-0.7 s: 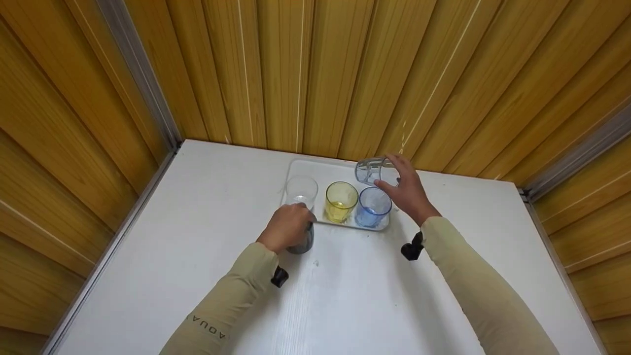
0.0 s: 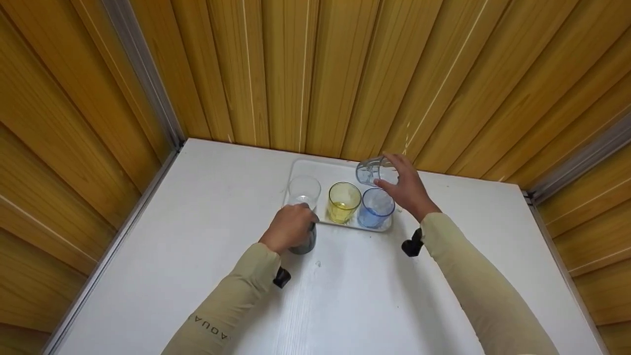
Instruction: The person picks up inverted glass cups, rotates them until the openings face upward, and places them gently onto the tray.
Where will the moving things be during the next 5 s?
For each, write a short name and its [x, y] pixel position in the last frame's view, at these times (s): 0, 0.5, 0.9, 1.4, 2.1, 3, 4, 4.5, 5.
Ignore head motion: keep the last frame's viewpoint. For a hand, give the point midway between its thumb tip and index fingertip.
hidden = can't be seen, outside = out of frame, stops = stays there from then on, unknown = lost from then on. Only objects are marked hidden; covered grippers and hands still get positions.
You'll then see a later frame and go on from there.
blue glass cup: [376, 172] [371, 171] [368, 172] [365, 174] [363, 176] [361, 176] stops
right hand: [382, 170] [378, 169] [374, 170] [369, 171] [367, 171] [363, 172] [361, 175] stops

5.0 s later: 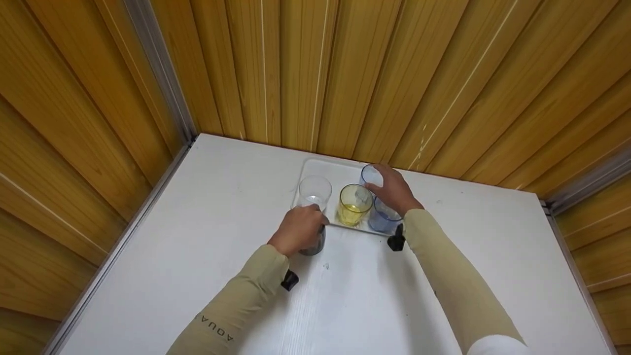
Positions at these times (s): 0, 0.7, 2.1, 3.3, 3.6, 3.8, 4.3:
smoky gray glass cup: [314, 239] [314, 239] [316, 242] [323, 240] [325, 239] [326, 238] [332, 236]
left hand: [327, 231] [327, 232] [329, 236] [335, 234] [337, 232] [339, 232] [344, 230]
right hand: [375, 179] [381, 179] [390, 186] [386, 195] [382, 199] [381, 200] [378, 204]

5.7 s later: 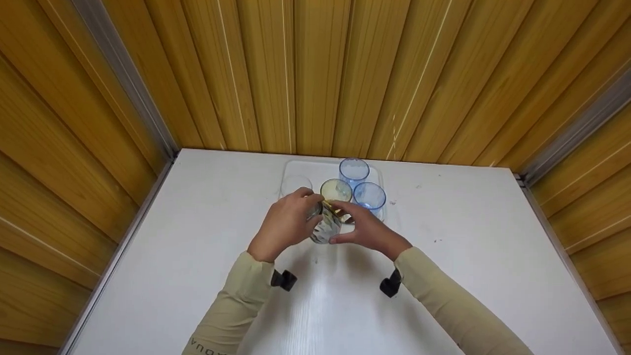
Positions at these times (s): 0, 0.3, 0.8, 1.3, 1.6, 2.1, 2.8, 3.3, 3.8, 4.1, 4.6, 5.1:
smoky gray glass cup: [322, 223] [325, 222] [330, 222] [334, 219] [338, 220] [340, 223] [339, 227] [341, 229] [339, 226] [335, 224] [334, 217] [340, 212]
left hand: [328, 213] [329, 212] [330, 213] [333, 216] [338, 222] [345, 229] [353, 234] [357, 233] [355, 231] [353, 228] [346, 220] [348, 215]
right hand: [332, 224] [331, 225] [333, 226] [339, 225] [342, 225] [343, 228] [342, 229] [341, 228] [340, 223] [344, 221] stops

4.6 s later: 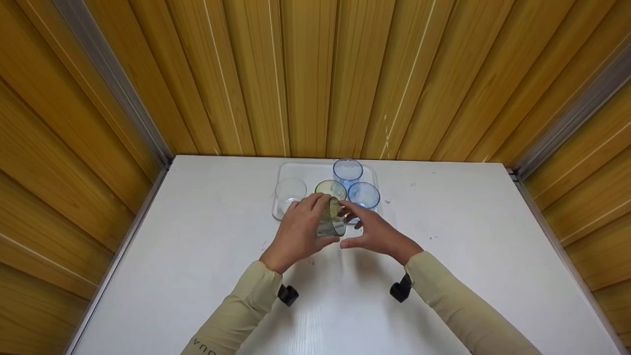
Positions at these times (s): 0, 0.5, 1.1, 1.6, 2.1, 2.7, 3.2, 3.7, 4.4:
smoky gray glass cup: [328, 218] [333, 213] [338, 210] [335, 214] [337, 220] [340, 223] [339, 221] [336, 215] [327, 201]
left hand: [340, 221] [342, 215] [343, 210] [348, 212] [349, 226] [352, 230] [352, 229] [347, 221] [340, 210]

